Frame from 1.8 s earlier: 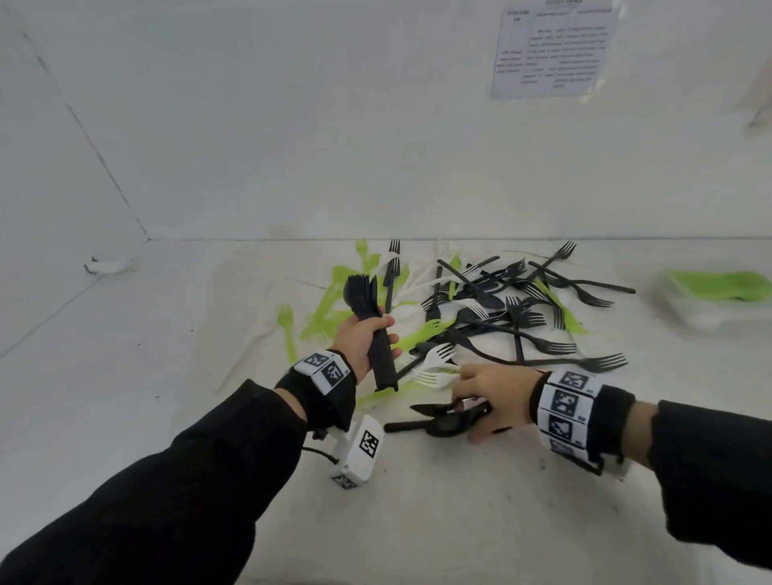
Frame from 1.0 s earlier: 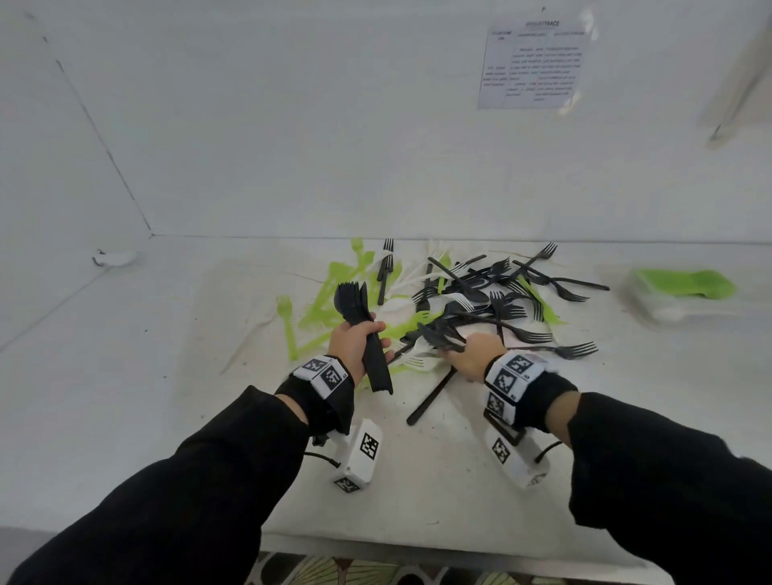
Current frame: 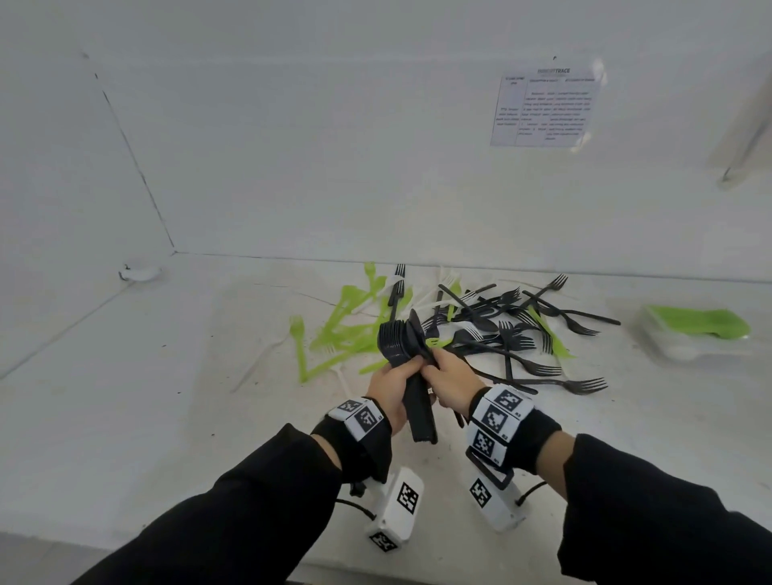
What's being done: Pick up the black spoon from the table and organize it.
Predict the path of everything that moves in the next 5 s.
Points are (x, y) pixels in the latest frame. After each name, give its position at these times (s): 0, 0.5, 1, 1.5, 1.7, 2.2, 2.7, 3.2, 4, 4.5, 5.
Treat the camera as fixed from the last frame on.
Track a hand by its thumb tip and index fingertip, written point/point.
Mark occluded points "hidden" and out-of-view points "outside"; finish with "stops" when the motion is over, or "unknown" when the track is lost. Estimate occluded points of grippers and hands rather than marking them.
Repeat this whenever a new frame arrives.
stack of black spoons: (408, 380) (407, 359) (406, 357) (413, 361) (421, 358) (428, 341) (405, 349) (405, 349) (404, 361) (405, 350) (425, 356)
few black spoons: (427, 353) (427, 334) (419, 344) hidden hidden hidden hidden hidden hidden hidden hidden
pair of black spoons: hidden hidden hidden hidden hidden hidden (468, 322) (461, 329) (460, 339) (480, 263) (432, 314)
left hand: (423, 361)/(429, 359) (419, 345)/(418, 341) (408, 342)/(418, 342) (418, 342)/(430, 342) (427, 339)/(440, 340) (439, 327)/(442, 327) (416, 334)/(413, 334) (416, 335)/(413, 334) (415, 346)/(415, 348) (415, 334)/(416, 336) (434, 337)/(438, 339)
right hand: (421, 363)/(411, 360) (419, 341)/(417, 326) (416, 347)/(408, 333) (416, 352)/(418, 347) (425, 350)/(427, 343) (473, 307)/(456, 304) (484, 312)/(474, 307) (461, 337)/(449, 329) (460, 353)/(449, 326) (471, 258)/(476, 260) (426, 304)/(427, 301)

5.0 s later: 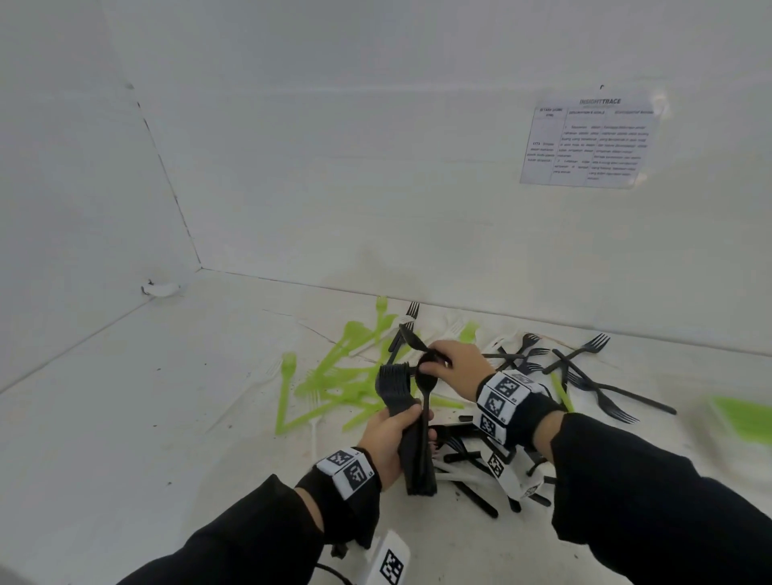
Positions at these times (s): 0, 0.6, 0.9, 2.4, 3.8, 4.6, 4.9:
stack of black spoons: (408, 428) (396, 421) (395, 422) (352, 419) (395, 423) (376, 429) (372, 419)
pair of black spoons: (426, 376) (416, 401) hidden hidden hidden hidden hidden
black spoon: hidden hidden hidden (422, 438) (420, 407) (420, 436) (429, 435)
left hand: (421, 407)/(426, 409) (407, 407)/(410, 402) (402, 408)/(404, 402) (371, 404)/(367, 406) (403, 405)/(413, 409) (399, 417)/(392, 417) (395, 409)/(385, 406)
right hand: (419, 365)/(423, 359) (412, 398)/(411, 389) (399, 398)/(404, 391) (427, 428)/(416, 417) (408, 373)/(397, 360) (399, 399)/(412, 402) (419, 425)/(429, 421)

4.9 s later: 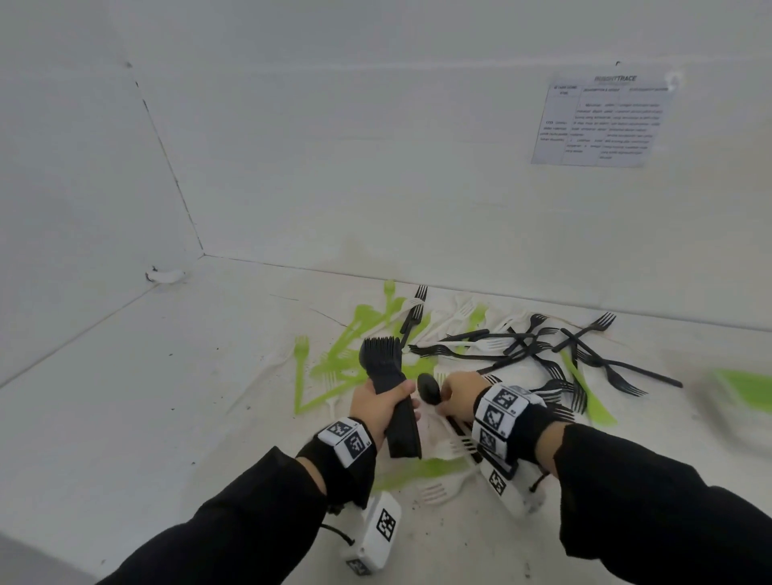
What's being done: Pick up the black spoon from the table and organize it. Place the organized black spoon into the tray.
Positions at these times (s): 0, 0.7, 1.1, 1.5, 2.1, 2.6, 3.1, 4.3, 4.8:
stack of black spoons: (392, 397) (398, 393) (413, 397) (404, 398) (551, 424) (749, 514) outside outside outside
black spoon: (446, 413) (424, 398) hidden hidden hidden hidden hidden hidden hidden
left hand: (414, 388)/(405, 385) (414, 376)/(419, 373) (423, 386)/(429, 380) (415, 391)/(407, 387) (515, 403)/(515, 394) (665, 477)/(654, 454) outside (747, 369)/(709, 358) (752, 376)/(712, 356)
right hand: (436, 403)/(445, 399) (424, 370)/(421, 367) (427, 395)/(426, 375) (466, 409)/(462, 375) (492, 366)/(491, 329) (600, 401)/(609, 393) outside outside outside

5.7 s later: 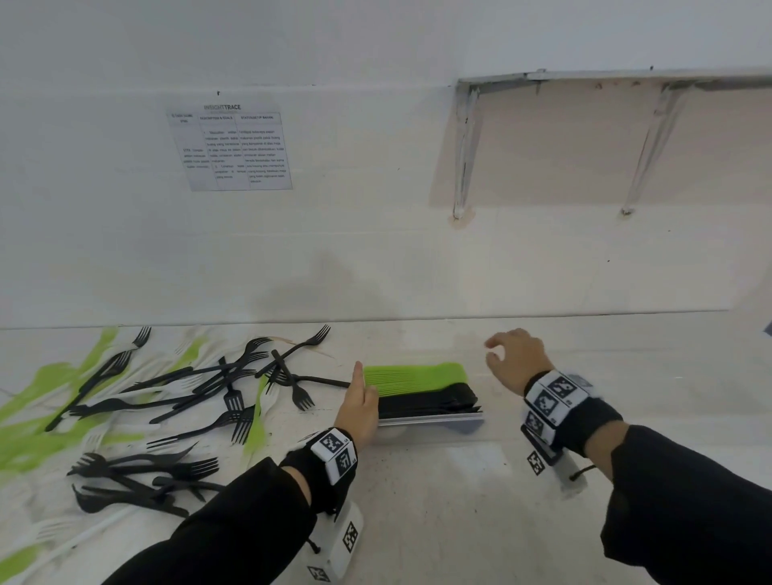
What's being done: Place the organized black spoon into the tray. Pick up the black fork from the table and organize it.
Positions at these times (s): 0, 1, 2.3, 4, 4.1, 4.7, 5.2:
clear plastic container: hidden (658, 396) (742, 413) (657, 502) (583, 497) (483, 529) (471, 547)
left hand: (371, 386)/(357, 361) (364, 384)/(356, 367) (493, 413)/(459, 361) (536, 497)/(515, 478) (459, 507)/(454, 492) (351, 541)/(342, 507) (303, 518)/(307, 479)
right hand: (487, 352)/(486, 342) (547, 397)/(548, 382) (605, 367)/(602, 361) unknown

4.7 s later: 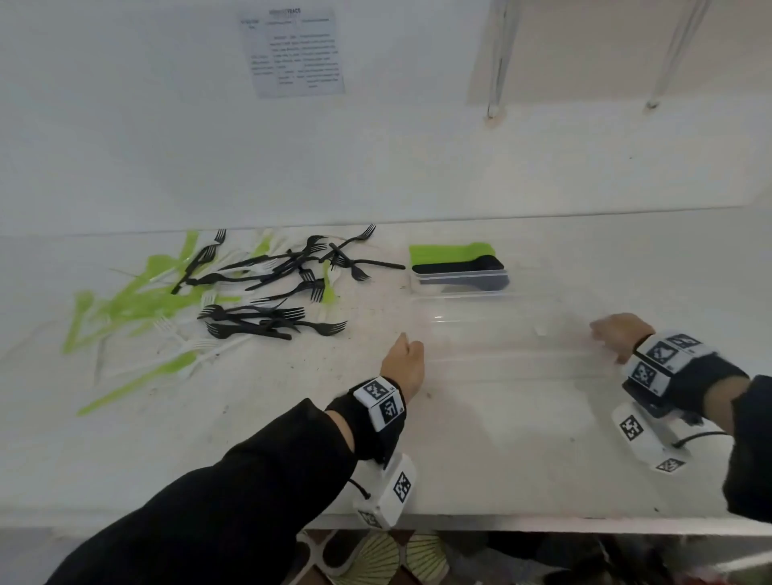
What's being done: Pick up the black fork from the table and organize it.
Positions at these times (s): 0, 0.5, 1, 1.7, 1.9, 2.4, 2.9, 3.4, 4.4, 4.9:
bunch of black forks: hidden hidden (277, 328) (277, 328) (277, 328) (290, 318) (283, 312) (261, 292) (296, 303) (301, 291)
pair of black forks: hidden hidden hidden (244, 291) (261, 280) (281, 266) (267, 263) (238, 285) (336, 289) (303, 265)
left hand: (412, 342)/(401, 331) (381, 320)/(377, 306) (200, 322)/(213, 309) (199, 305)/(210, 300) (215, 307)/(222, 284) (215, 307)/(238, 304) (229, 287)/(242, 288) (218, 276)/(214, 267) (268, 293)/(269, 300) (280, 277)/(284, 278)
right hand: (596, 328)/(599, 338) (507, 247)/(500, 243) (250, 300)/(247, 292) (270, 291)/(264, 287) (272, 279)/(269, 278) (285, 265)/(288, 282) (262, 245)/(260, 268) (223, 286)/(223, 288) (339, 264)/(338, 265) (299, 261)/(290, 261)

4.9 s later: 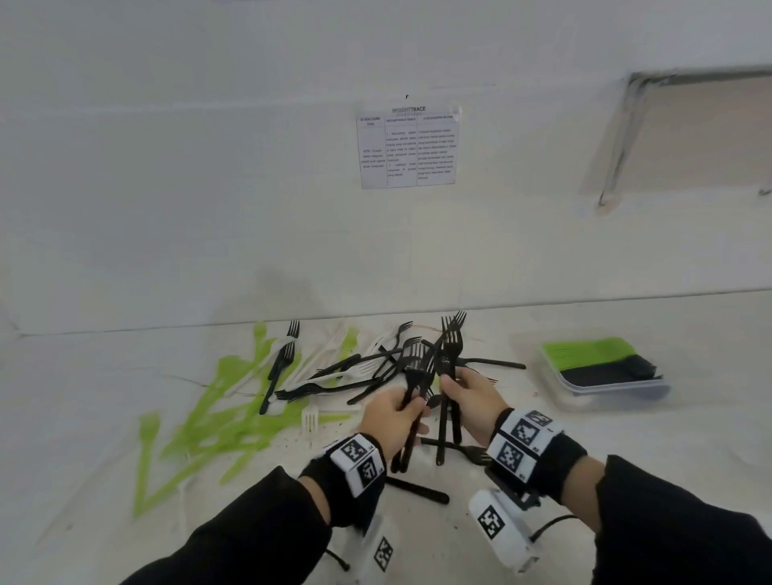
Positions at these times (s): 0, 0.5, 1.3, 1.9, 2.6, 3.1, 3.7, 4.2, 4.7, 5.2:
bunch of black forks: (411, 400) (400, 404) (377, 396) (344, 368) (327, 383) (337, 380) (350, 393) (388, 412) (390, 400) (386, 412)
pair of black forks: (449, 384) (426, 408) hidden hidden hidden hidden hidden hidden hidden hidden
black fork: (461, 450) (461, 450) hidden hidden hidden hidden (417, 481) (405, 434) (404, 415) hidden
left hand: (419, 398)/(427, 400) (408, 406)/(414, 417) (330, 395)/(361, 401) (333, 383)/(348, 384) (308, 388)/(325, 386) (315, 388)/(335, 383) (351, 387)/(357, 390) (395, 398)/(406, 403) (392, 390)/(404, 388) (389, 397)/(399, 393)
right hand: (441, 377)/(433, 378) (405, 386)/(400, 401) (372, 374)/(366, 380) (332, 364)/(331, 373) (312, 380)/(322, 373) (327, 385)/(329, 381) (458, 468)/(455, 440) (422, 398)/(412, 393) (403, 382)/(391, 379) (461, 365)/(468, 355)

